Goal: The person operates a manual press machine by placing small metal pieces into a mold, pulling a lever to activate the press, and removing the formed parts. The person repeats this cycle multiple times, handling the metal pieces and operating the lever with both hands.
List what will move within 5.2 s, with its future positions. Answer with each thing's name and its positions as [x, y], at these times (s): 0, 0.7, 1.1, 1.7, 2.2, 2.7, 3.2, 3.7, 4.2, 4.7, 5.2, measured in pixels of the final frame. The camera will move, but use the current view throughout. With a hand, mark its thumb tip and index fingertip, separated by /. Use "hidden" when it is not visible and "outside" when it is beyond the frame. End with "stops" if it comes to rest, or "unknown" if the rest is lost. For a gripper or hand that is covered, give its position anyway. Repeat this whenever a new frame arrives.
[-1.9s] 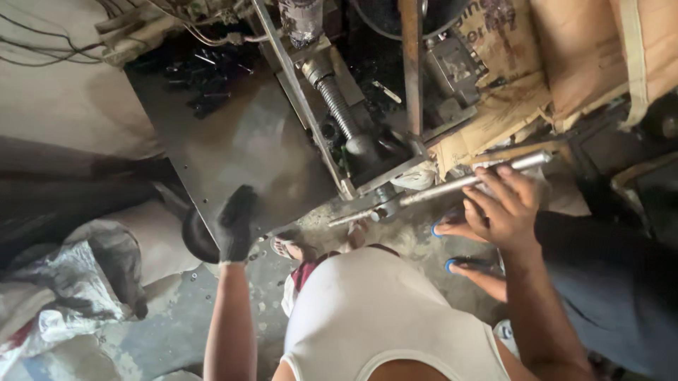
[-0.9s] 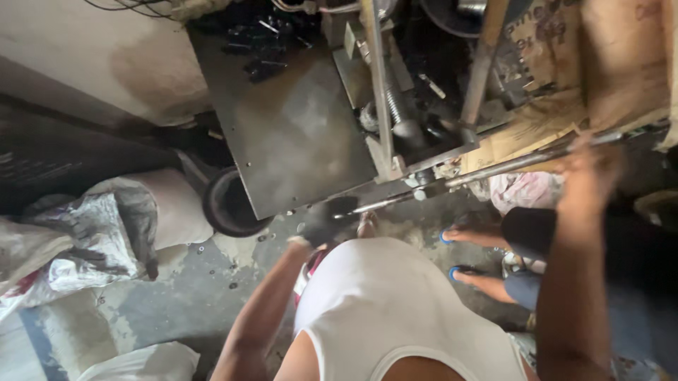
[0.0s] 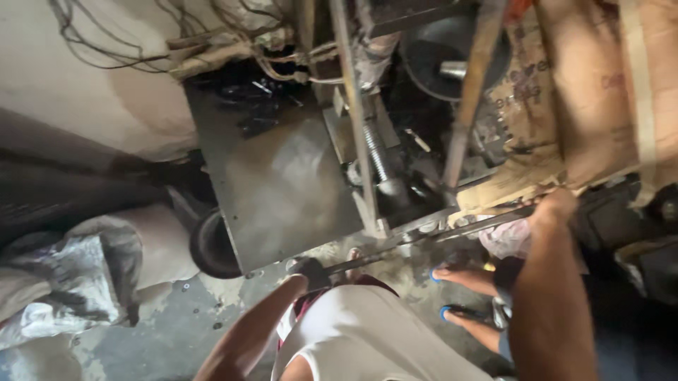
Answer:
long steel screw handle bar: [429, 238] [427, 228] [442, 237] [445, 231] stops
left hand: [332, 283]/[323, 277] [348, 220]/[331, 199] [385, 152]/[368, 144] [377, 150]/[366, 150] stops
right hand: [542, 181]/[541, 183] [544, 169]/[534, 175] [560, 167]/[546, 169] [487, 112]/[488, 94] [481, 100]/[476, 90] [486, 98]/[482, 90] [486, 99]/[482, 90] [488, 98]/[483, 90] [493, 97]/[486, 91] [492, 98]/[486, 92] [504, 93]/[492, 89]

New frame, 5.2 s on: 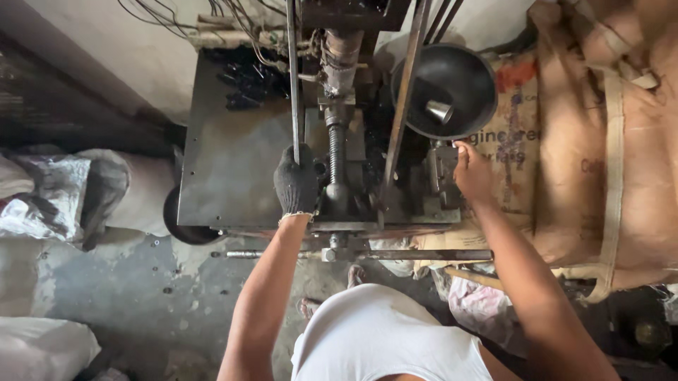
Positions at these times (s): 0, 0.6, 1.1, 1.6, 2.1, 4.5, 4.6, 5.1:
small steel cup: [439, 110] [439, 110] [439, 110] [439, 110] [439, 110] [439, 110] [439, 110] [458, 104]
left hand: [304, 146]/[305, 150] [305, 149]/[303, 149] [307, 152]/[304, 147] [310, 157]/[304, 152] [316, 162]/[311, 154] [305, 169]/[301, 163] [307, 167]/[302, 160] [312, 164]/[304, 158]
right hand: [462, 148]/[457, 144] [448, 179]/[456, 171] [465, 198]/[468, 186] [467, 195]/[467, 191] [474, 210]/[462, 206] [449, 76]/[468, 71] [448, 96]/[467, 93] [458, 104]/[464, 102]

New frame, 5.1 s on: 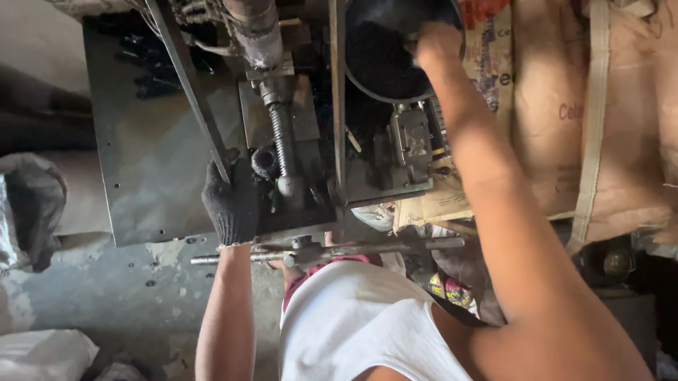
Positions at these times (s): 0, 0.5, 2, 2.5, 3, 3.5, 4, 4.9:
small steel cup: [415, 44] [370, 33] hidden hidden hidden [402, 69] stops
red-handled switch lever: hidden hidden hidden hidden hidden [436, 103] [434, 126] [434, 120]
left hand: [241, 162]/[232, 154] [243, 162]/[235, 155] [236, 172]/[232, 162] [241, 177]/[232, 161] [242, 178]/[236, 166] [249, 171]/[244, 161] [257, 176]/[252, 168] [256, 173]/[246, 161]
right hand: [415, 45]/[423, 41] [377, 63]/[360, 28] unknown

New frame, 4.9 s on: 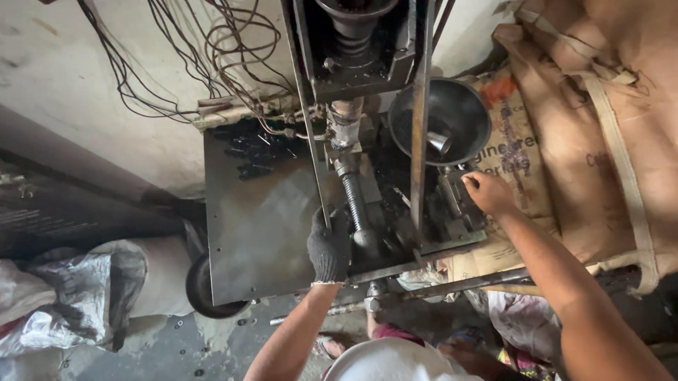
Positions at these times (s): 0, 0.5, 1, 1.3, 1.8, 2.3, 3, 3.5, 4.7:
long steel screw handle bar: [400, 296] [400, 296] [400, 296] [397, 293] [398, 288] [425, 301] [418, 279] [406, 282] [419, 304]
left hand: [340, 212]/[328, 205] [340, 209]/[330, 200] [320, 280]/[308, 263] [314, 306]/[309, 298] [307, 299]/[308, 294] [319, 308]/[317, 309] [250, 265]/[256, 257] [258, 268]/[263, 260] [316, 148]/[302, 140]
right hand: [464, 180]/[466, 177] [460, 199]/[467, 175] [495, 221]/[486, 215] [502, 221]/[497, 228] [567, 240]/[540, 246] [585, 255]/[561, 272] [293, 299]/[298, 292] [498, 248]/[496, 250] [360, 147]/[359, 149]

